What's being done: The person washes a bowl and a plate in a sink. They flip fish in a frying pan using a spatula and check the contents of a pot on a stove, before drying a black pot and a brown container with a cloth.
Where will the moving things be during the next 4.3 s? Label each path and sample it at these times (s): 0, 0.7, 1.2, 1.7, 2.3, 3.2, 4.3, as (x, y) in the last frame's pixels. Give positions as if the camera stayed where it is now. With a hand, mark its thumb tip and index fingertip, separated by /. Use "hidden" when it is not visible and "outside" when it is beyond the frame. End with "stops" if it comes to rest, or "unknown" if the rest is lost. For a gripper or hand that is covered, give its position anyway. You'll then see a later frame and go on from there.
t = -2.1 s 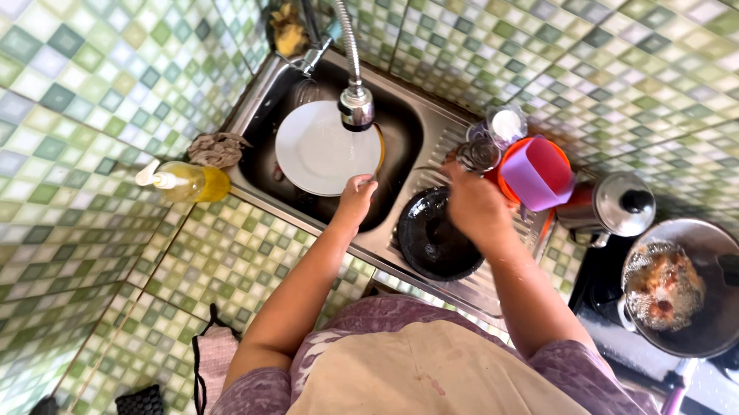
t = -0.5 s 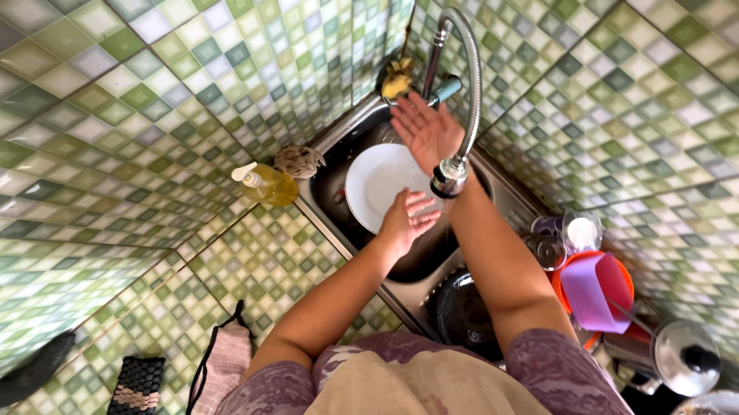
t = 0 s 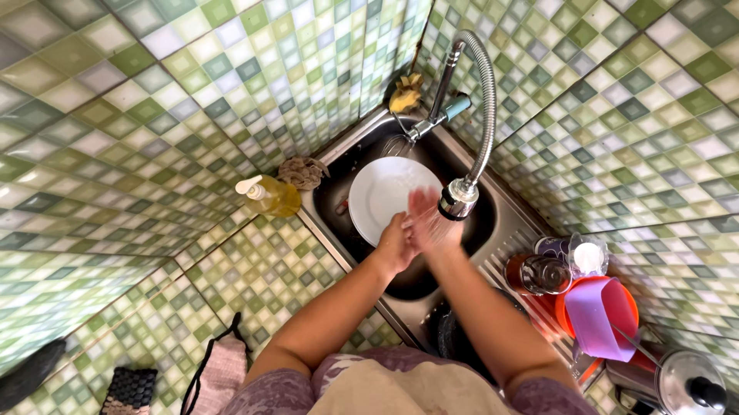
left hand: (406, 214)/(419, 218) (412, 216)/(411, 231) (418, 261)/(405, 253) (345, 350)/(328, 318) outside outside unknown
right hand: (455, 190)/(432, 180) (407, 139)/(406, 103) (437, 247)/(433, 224) (401, 325)/(390, 288) (321, 413)/(315, 402) outside unknown

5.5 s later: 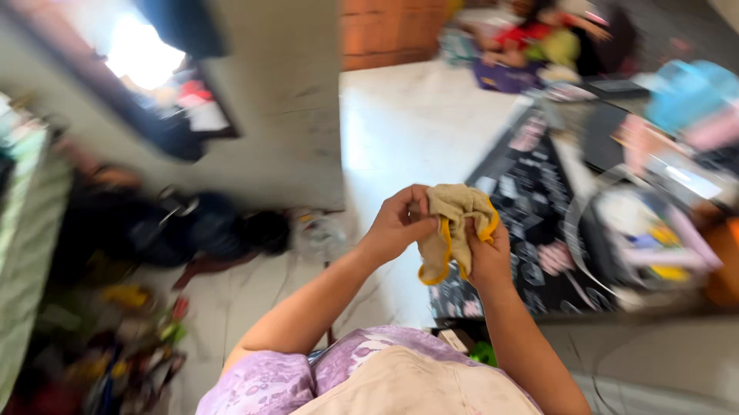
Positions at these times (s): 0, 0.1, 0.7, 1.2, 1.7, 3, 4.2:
beige cloth with yellow trim: (455, 228) (425, 231) (21, 406) outside outside outside outside
left hand: (435, 222)/(424, 213) (396, 228)/(389, 221) outside outside outside outside outside
right hand: (469, 220)/(476, 194) (438, 219)/(437, 202) (76, 353)/(47, 353) outside outside outside outside

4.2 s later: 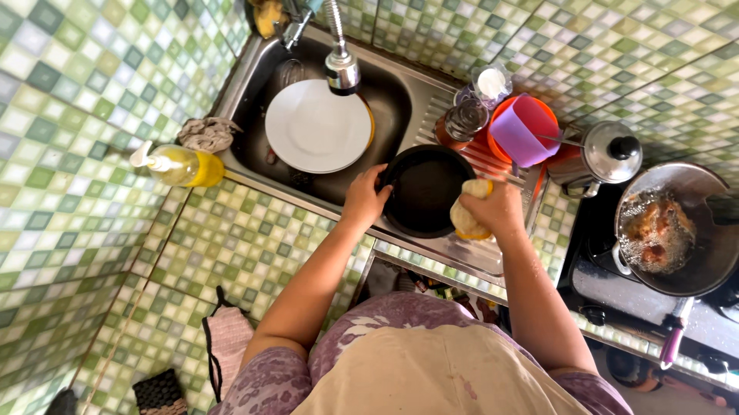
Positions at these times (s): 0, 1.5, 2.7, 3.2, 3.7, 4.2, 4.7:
black stone mortar bowl: (428, 191) (434, 198) (426, 193) (431, 192) (448, 201) (429, 195) (370, 208)
beige cloth with yellow trim: (471, 210) (427, 204) (447, 175) (492, 231) (469, 241) (537, 155) (414, 202)
left hand: (390, 187)/(384, 165) (395, 186)/(396, 168) (397, 187)/(395, 168) (404, 187)/(393, 173) (428, 189)/(432, 168) (420, 181)/(426, 174) (387, 200)/(399, 181)
right hand: (463, 197)/(476, 191) (410, 210)/(410, 186) (440, 192)/(435, 176) (485, 210)/(498, 195) (486, 211)/(480, 204) (492, 206)/(508, 180) (424, 177)/(417, 165)

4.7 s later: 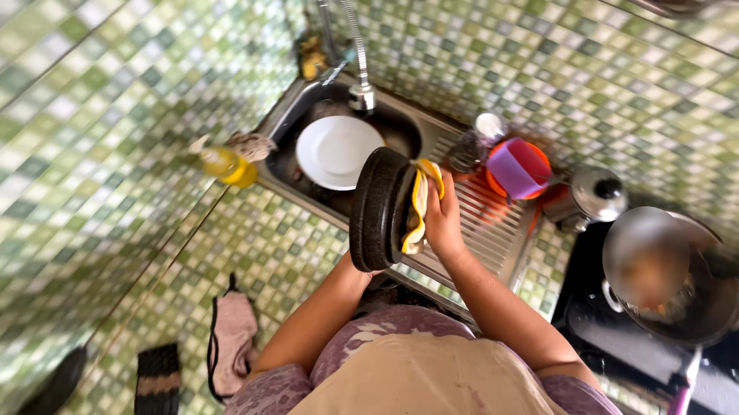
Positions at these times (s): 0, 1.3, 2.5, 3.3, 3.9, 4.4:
black stone mortar bowl: (381, 210) (401, 325) (163, 352) (178, 278) (183, 269) (180, 254)
beige cloth with yellow trim: (420, 205) (429, 269) (226, 294) (306, 295) (292, 315) (316, 276)
pink cloth with black trim: (232, 340) (232, 340) (232, 340) (232, 340) (257, 368) (251, 318)
left hand: (397, 199)/(410, 186) (364, 299)/(358, 282) (181, 325)/(169, 320) (162, 283)/(154, 284) (165, 282)/(157, 279) (187, 265)/(152, 267)
right hand: (431, 184)/(427, 174) (418, 251)/(407, 236) (221, 345)/(201, 323) (289, 308)/(297, 297) (299, 348)/(280, 331) (323, 269)/(313, 262)

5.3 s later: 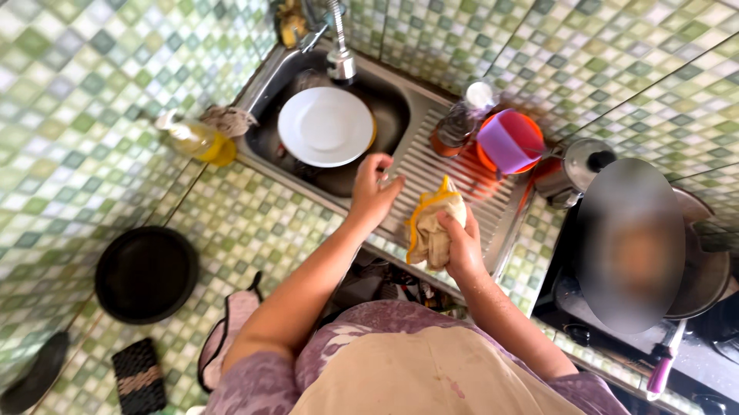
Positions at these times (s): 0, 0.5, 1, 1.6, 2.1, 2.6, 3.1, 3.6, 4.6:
beige cloth with yellow trim: (435, 226) (457, 231) (461, 221) (418, 175) (410, 192) (426, 195) (378, 183) (391, 198) (443, 205)
glass jar with brown sleeve: (454, 129) (445, 133) (423, 160) (385, 161) (380, 166) (341, 153) (348, 152) (389, 173) (379, 165)
left hand: (403, 178)/(390, 161) (461, 151)/(441, 116) (427, 160)/(416, 136) (371, 146)/(399, 150) (373, 159)/(370, 140) (313, 142)/(340, 134) (332, 143)/(379, 142) (379, 173)/(386, 149) (387, 167)/(360, 132)
right hand: (441, 213)/(439, 199) (469, 222)/(469, 206) (480, 211)/(483, 192) (412, 186)/(440, 168) (395, 224)/(383, 197) (467, 200)/(458, 158) (412, 185)/(414, 164) (378, 244)/(365, 204) (475, 176)/(468, 170)

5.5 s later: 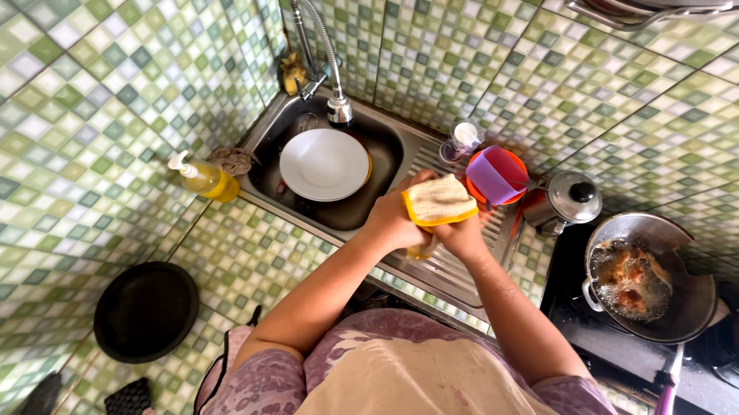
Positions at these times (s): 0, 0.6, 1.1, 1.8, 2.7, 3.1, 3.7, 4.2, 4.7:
beige cloth with yellow trim: (439, 204) (462, 226) (456, 220) (419, 209) (421, 203) (431, 198) (428, 194) (420, 192) (403, 201)
glass jar with brown sleeve: (433, 196) (460, 200) (448, 200) (415, 248) (391, 213) (404, 217) (391, 210) (403, 215) (405, 232)
left hand: (435, 232)/(436, 175) (408, 224)/(426, 230) (404, 209)/(398, 200) (402, 229)/(407, 210) (388, 202)/(389, 183) (395, 208)/(395, 190) (390, 198)/(385, 185) (393, 209)/(394, 194) (390, 213)/(392, 195)
right hand: (424, 218)/(431, 193) (511, 194)/(484, 179) (491, 200)/(475, 177) (420, 220)/(422, 200) (412, 224)/(426, 194) (436, 196)/(430, 182) (425, 212)/(434, 182) (419, 192)/(420, 176) (408, 210)/(406, 183)

